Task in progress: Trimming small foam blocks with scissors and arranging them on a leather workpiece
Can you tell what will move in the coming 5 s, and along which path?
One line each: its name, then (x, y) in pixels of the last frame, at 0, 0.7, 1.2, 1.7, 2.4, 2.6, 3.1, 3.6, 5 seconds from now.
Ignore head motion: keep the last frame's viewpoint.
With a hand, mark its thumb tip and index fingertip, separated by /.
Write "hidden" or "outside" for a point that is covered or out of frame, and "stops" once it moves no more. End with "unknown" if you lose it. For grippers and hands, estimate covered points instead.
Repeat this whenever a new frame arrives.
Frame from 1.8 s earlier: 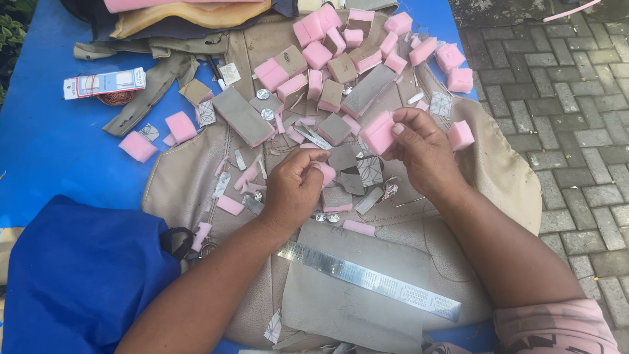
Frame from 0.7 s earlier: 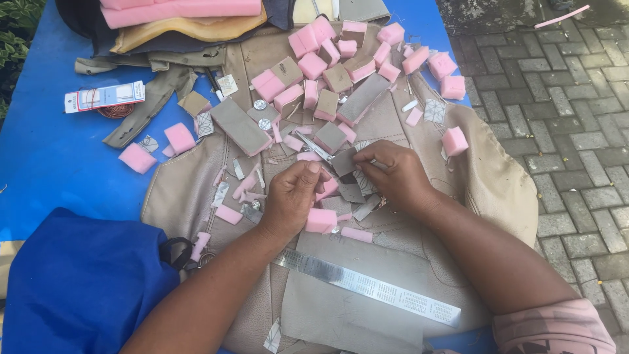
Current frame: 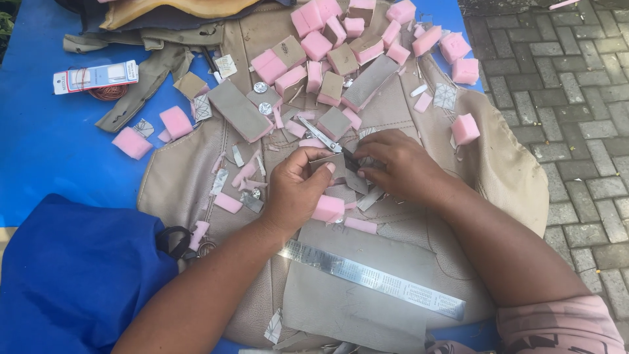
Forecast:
black-handled scissors: (339, 150) (349, 165) (329, 158) (335, 141) (335, 151) (337, 153) (332, 157) (330, 163) (325, 164)
small grey leather piece: (328, 166) (329, 164) (347, 188) (325, 162) (290, 135) (282, 134) (281, 129) (289, 133) (291, 138)
pink foam block with seam: (328, 208) (325, 204) (338, 228) (350, 277) stops
left hand: (328, 167)/(332, 158) (330, 170)/(327, 171) (345, 179)/(336, 175) (323, 160)/(314, 160) (299, 141)/(290, 133) (293, 138)/(288, 129) (292, 134)/(287, 129) (304, 142)/(294, 131) (309, 145)/(294, 121)
right hand: (359, 168)/(353, 156) (375, 168)/(373, 154) (359, 169)/(364, 161) (359, 163)/(365, 158) (347, 187)/(361, 169) (349, 192)/(361, 173) (350, 195)/(363, 177) (348, 197)/(361, 181) (341, 197)/(355, 190)

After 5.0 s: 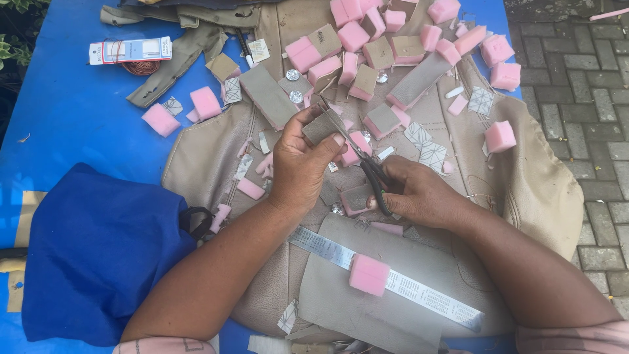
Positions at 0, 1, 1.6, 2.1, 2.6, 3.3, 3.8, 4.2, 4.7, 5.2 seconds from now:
black-handled scissors: (362, 157) (363, 159) (362, 159) (362, 158) (364, 158) (365, 161) (363, 162) (365, 160) (367, 164) (373, 149)
small grey leather piece: (323, 128) (326, 133) (328, 135) (328, 137) (333, 143) (338, 150) (342, 156) (341, 155) (343, 160) (345, 164)
left hand: (341, 137)/(326, 111) (339, 137)/(339, 138) (340, 137)/(342, 141) (342, 139)/(343, 143) (342, 140)/(345, 143) (338, 137)/(339, 146) (343, 141)/(343, 152) (334, 141)/(338, 151) (337, 141)/(339, 156) (339, 144)/(341, 158)
right hand: (366, 193)/(379, 188) (365, 198)/(378, 191) (367, 199)/(379, 191) (367, 196)/(382, 193) (366, 194)/(377, 193) (369, 199)/(379, 197) (367, 200)/(378, 198) (370, 197)/(380, 197) (369, 204)/(377, 203) (375, 190)/(381, 195)

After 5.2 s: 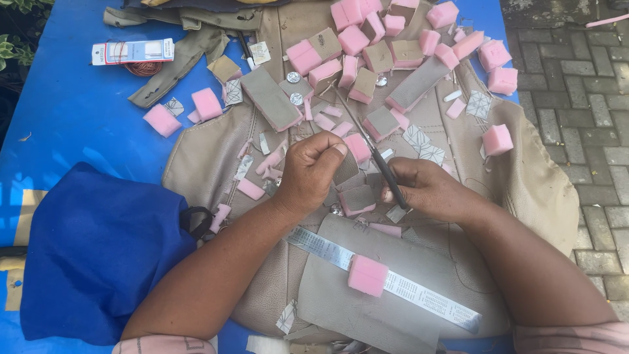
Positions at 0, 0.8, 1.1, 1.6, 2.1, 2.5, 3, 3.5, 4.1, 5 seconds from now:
black-handled scissors: (374, 150) (388, 146) (393, 156) (393, 137) stops
small grey leather piece: (345, 166) (341, 157) (340, 154) (355, 157) (385, 150) (384, 160) (384, 163) (398, 149) (402, 145) (377, 178)
pink foam block: (357, 148) (357, 148) (357, 148) (358, 150) (359, 152) (362, 158) (373, 162) (367, 160) (395, 178) (395, 178)
leather-topped pink foam block: (357, 200) (357, 200) (357, 200) (357, 200) (357, 200) (357, 200) (357, 200) (362, 198) (366, 168) (360, 168)
left hand: (339, 146)/(341, 160) (335, 149)/(342, 121) (334, 146)/(342, 125) (339, 149)/(340, 127) (361, 178)/(351, 142) (361, 175)/(364, 129) (365, 167)/(366, 144) (373, 190)/(370, 161) (358, 167)/(363, 158) (362, 181)/(375, 150)
right hand: (375, 192)/(381, 197) (413, 168)/(417, 161) (415, 169)/(413, 163) (372, 170)/(381, 148) (389, 151)/(388, 145) (390, 155)/(391, 154) (394, 152)/(396, 152) (407, 144)/(410, 142) (411, 142)/(416, 123) (499, 133)/(497, 122)

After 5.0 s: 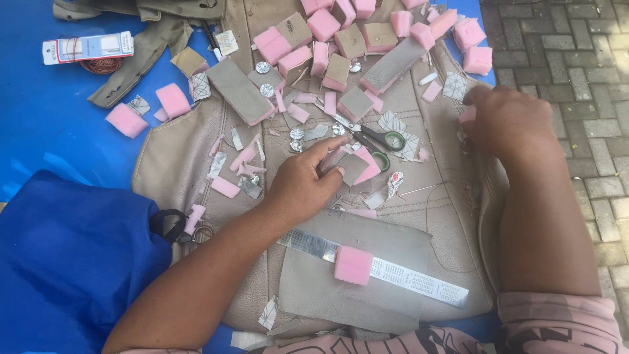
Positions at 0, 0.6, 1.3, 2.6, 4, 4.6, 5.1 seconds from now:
small grey leather piece: (351, 168) (352, 158) (350, 147) (387, 157) (363, 174) (352, 178) (342, 178)
pink foam block: (469, 116) (374, 148) (356, 187) (345, 160) (352, 164) (355, 162) (362, 171)
left hand: (336, 172)/(348, 139) (336, 162)/(338, 151) (331, 151)/(334, 160) (336, 158)/(346, 137) (351, 177)/(355, 146) (345, 163)/(349, 153) (336, 156)/(343, 149)
right hand: (472, 115)/(471, 103) (378, 154)/(376, 124) (369, 192)/(367, 171) (395, 157)/(397, 143) (363, 174)/(363, 151) (363, 174)/(353, 156) (356, 188)/(354, 153)

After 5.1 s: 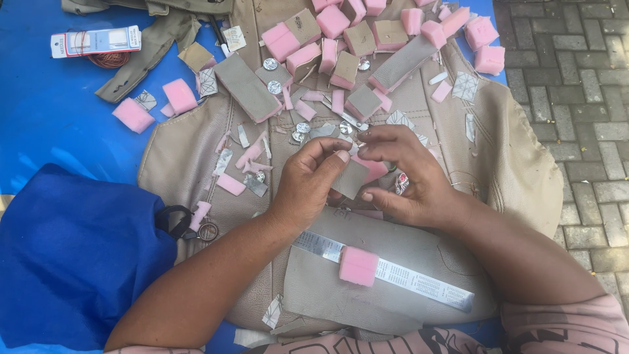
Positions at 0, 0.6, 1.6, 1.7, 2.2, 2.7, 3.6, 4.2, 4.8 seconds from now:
small grey leather piece: (349, 178) (359, 171) (356, 158) (356, 158) hidden hidden hidden hidden hidden
pink foam block: (370, 171) (360, 159) (371, 157) (373, 156) (370, 163) (371, 170) (370, 175) (355, 166) (359, 174)
left hand: (343, 155)/(351, 148) (357, 168)/(354, 145) (344, 166)/(359, 144) (350, 168)/(361, 153) (351, 174)/(361, 150) (337, 166)/(348, 165) (368, 201)/(361, 145) (357, 167)/(353, 155) (366, 185)/(365, 172)
right hand: (363, 188)/(362, 152) (373, 173)/(368, 148) (375, 178)/(390, 145) (376, 176)/(392, 143) (373, 178)/(390, 155) (375, 181)/(388, 172) (376, 190)/(382, 158) (378, 167)/(366, 144) (376, 169)/(375, 140)

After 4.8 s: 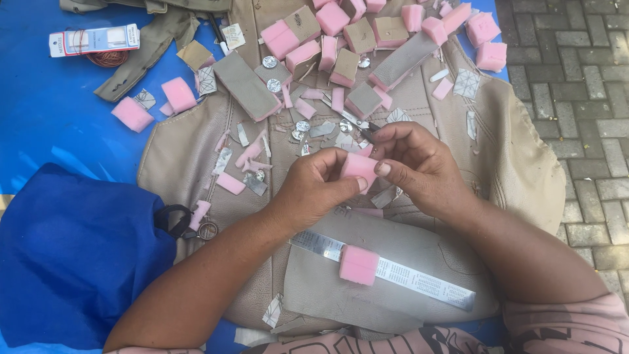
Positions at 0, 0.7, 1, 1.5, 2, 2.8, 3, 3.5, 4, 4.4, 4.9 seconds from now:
black-handled scissors: (364, 126) (364, 128) (371, 131) (374, 131) (387, 141) (365, 164) stops
pink foam block: (359, 172) (311, 128) (316, 130) (314, 127) (307, 120) (323, 133) (323, 135) (329, 139) (332, 140) (334, 143) (336, 145)
left hand: (366, 183)/(365, 170) (320, 138)/(310, 115) (325, 139)/(316, 118) (325, 137)/(317, 114) (316, 126)/(306, 102) (329, 143)/(320, 115) (329, 144)/(320, 116) (334, 149)/(328, 122) (335, 150)/(332, 125) (338, 153)/(336, 129) (339, 154)/(337, 132)
right hand: (376, 167)/(374, 138) (394, 153)/(390, 145) (392, 157)/(406, 134) (404, 149)/(408, 134) (411, 172)/(399, 170) (367, 219)/(382, 197) (366, 217)/(381, 198) stops

